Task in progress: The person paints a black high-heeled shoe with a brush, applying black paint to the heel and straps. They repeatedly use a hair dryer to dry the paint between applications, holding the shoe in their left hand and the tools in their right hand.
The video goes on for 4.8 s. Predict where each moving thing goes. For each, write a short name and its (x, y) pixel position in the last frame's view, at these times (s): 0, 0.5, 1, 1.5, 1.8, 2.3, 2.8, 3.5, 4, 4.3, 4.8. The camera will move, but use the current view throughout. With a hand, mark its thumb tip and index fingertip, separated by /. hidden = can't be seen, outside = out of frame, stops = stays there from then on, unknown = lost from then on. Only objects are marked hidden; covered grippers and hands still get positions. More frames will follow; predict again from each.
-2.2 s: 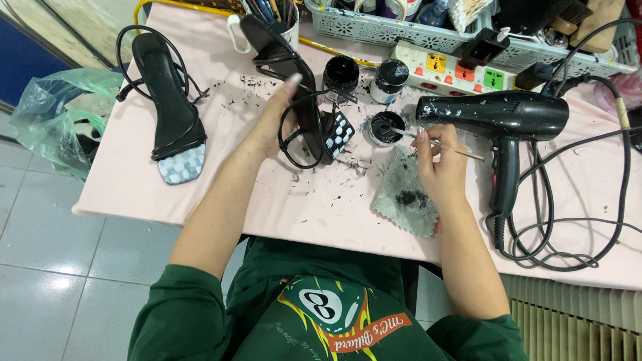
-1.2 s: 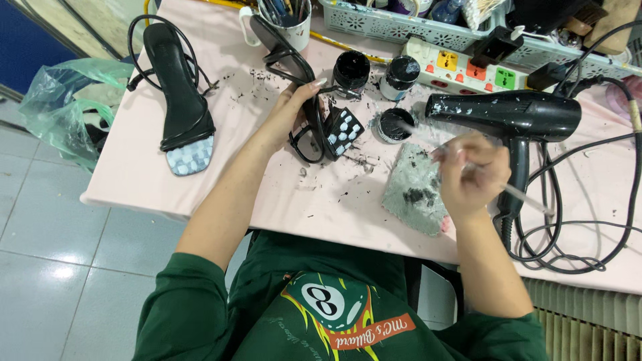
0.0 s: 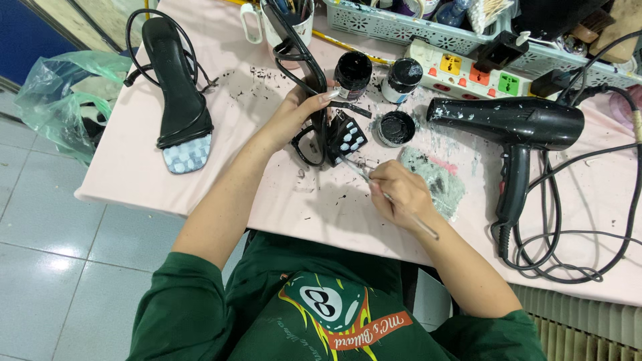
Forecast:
thin paintbrush: (388, 198) (407, 205) (390, 205) (396, 198) (403, 198) (409, 205) (392, 203) (391, 200) (392, 198) (395, 201) (390, 198)
left hand: (326, 97)/(331, 83) (325, 98)/(330, 87) (321, 101)/(326, 90) stops
right hand: (370, 179)/(382, 185) (387, 182)/(396, 189) (376, 189)/(389, 195) (378, 180)/(392, 187) (388, 180)/(398, 187) (394, 182)/(401, 195) (375, 184)/(389, 194) stops

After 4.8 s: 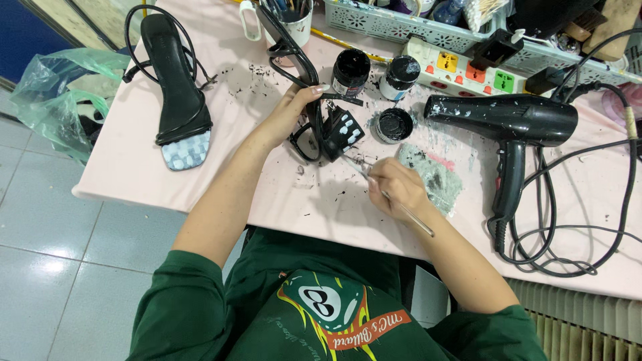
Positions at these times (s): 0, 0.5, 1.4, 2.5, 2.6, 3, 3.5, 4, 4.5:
black strappy high-heeled sandal: (312, 84) (313, 84) (315, 86) (308, 90) (304, 89) (287, 80) (292, 83) stops
thin paintbrush: (387, 195) (396, 197) (383, 191) (496, 178) (485, 182) (433, 194) (418, 191) stops
black hair dryer: (513, 119) (513, 119) (513, 119) (513, 119) (513, 119) (513, 119) (520, 115) (525, 105) (501, 118)
left hand: (315, 90)/(321, 88) (316, 91)/(322, 87) (319, 92)/(322, 86) (301, 85)/(317, 89) (296, 85)/(310, 94) (276, 74)/(295, 77) (283, 76)/(300, 74) (285, 81)/(301, 84) (288, 81)/(302, 86)
right hand: (372, 176)/(387, 186) (374, 176)/(386, 188) (365, 171)/(381, 179) (477, 165)/(483, 165) (464, 169)/(471, 168) (447, 183)/(428, 169) (500, 158)/(518, 158) (491, 164)/(516, 150) (486, 165)/(502, 159)

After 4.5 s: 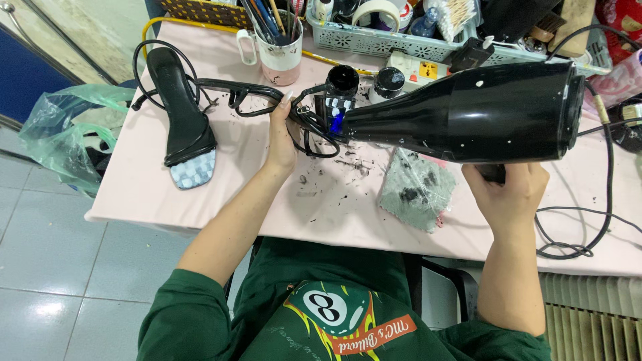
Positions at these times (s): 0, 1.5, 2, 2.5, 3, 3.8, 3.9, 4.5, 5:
black strappy high-heeled sandal: (289, 104) (288, 104) (286, 103) (287, 103) (289, 105) (303, 107) stops
thin paintbrush: (413, 178) (413, 178) (413, 178) (413, 178) (413, 178) (422, 162) (425, 161) (479, 87) (472, 109)
black hair dryer: (481, 114) (490, 139) (502, 144) (496, 147) (526, 96) (499, 117) stops
left hand: (285, 99)/(298, 103) (281, 100)/(296, 109) (278, 100)/(295, 109) (279, 100)/(295, 109) (281, 99)/(298, 109) (302, 110)/(317, 107) (304, 109)/(319, 110) (303, 102)/(313, 107) (301, 99)/(313, 114)
right hand: (475, 159)/(488, 151) (473, 160)/(504, 144) (482, 163)/(508, 147) (478, 161)/(511, 144) (506, 148)/(534, 138) (415, 179)/(422, 170) (416, 176)/(423, 170) (479, 105)/(470, 82) (447, 124)/(448, 124)

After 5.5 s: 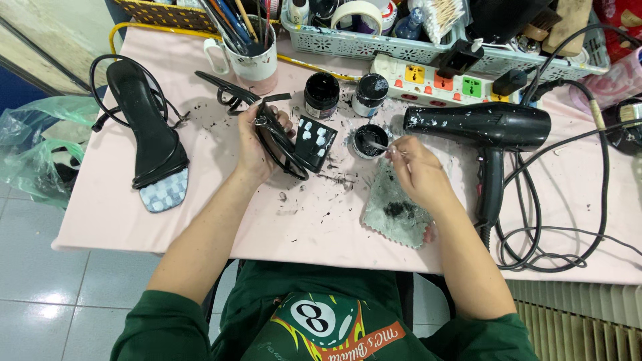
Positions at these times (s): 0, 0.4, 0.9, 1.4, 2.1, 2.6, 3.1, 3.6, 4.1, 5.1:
thin paintbrush: (406, 156) (407, 156) (367, 193) (360, 201) (363, 207) (358, 209) (360, 211) (358, 210) (348, 208) (345, 202)
left hand: (253, 105)/(272, 117) (246, 104)/(274, 117) (263, 107)/(278, 116) (264, 107)/(282, 111) (268, 110)/(283, 117) (269, 111)/(283, 109) (276, 119)/(284, 108) (280, 119)/(283, 108) (286, 121)/(286, 110) (289, 124)/(287, 110)
right hand: (395, 155)/(397, 150) (398, 152)/(404, 150) (377, 181)/(390, 185) (359, 187)/(370, 186) (359, 192)/(368, 197) (361, 196)/(364, 194) (359, 193)/(367, 196) (360, 194)/(365, 198) (352, 187)/(363, 192) (353, 178)/(364, 181)

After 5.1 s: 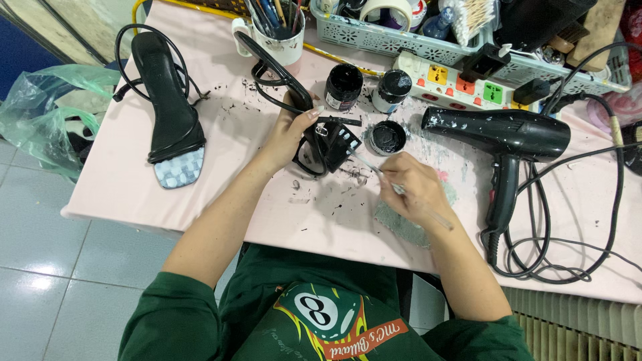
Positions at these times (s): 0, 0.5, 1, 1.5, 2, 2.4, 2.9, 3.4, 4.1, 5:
thin paintbrush: (401, 191) (393, 190) (406, 190) (406, 190) (409, 193) (410, 192) (426, 166) (406, 193) (399, 203) (390, 218)
right hand: (376, 172)/(390, 175) (372, 176)/(385, 175) (381, 174)/(387, 179) (381, 171)/(392, 173) (385, 175)/(390, 180) (381, 173)/(396, 171) (403, 152)/(411, 157) (381, 171)/(393, 178) (373, 184)/(380, 188) (365, 194)/(379, 201)

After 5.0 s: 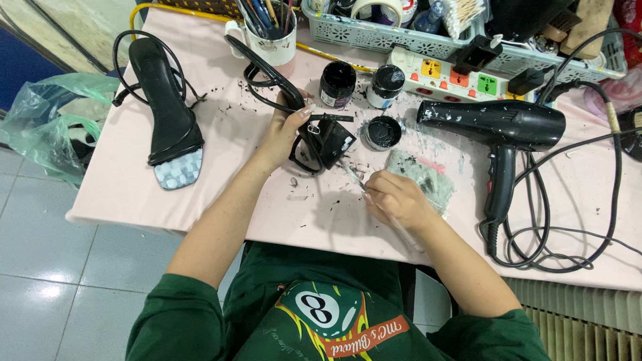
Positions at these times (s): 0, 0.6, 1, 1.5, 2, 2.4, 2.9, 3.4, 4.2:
thin paintbrush: (381, 206) (414, 183) (415, 218) stops
black hair dryer: (503, 124) (503, 124) (505, 125) (538, 117) (463, 143) (465, 144) (456, 152) (467, 159) (452, 152)
right hand: (363, 189)/(376, 195) (430, 187)/(420, 178) (483, 169)/(507, 177) (502, 175)/(527, 169) (460, 185)/(483, 175) (469, 189)/(490, 180) (449, 181)/(476, 171) (461, 186)/(488, 177) (451, 175)/(476, 166)

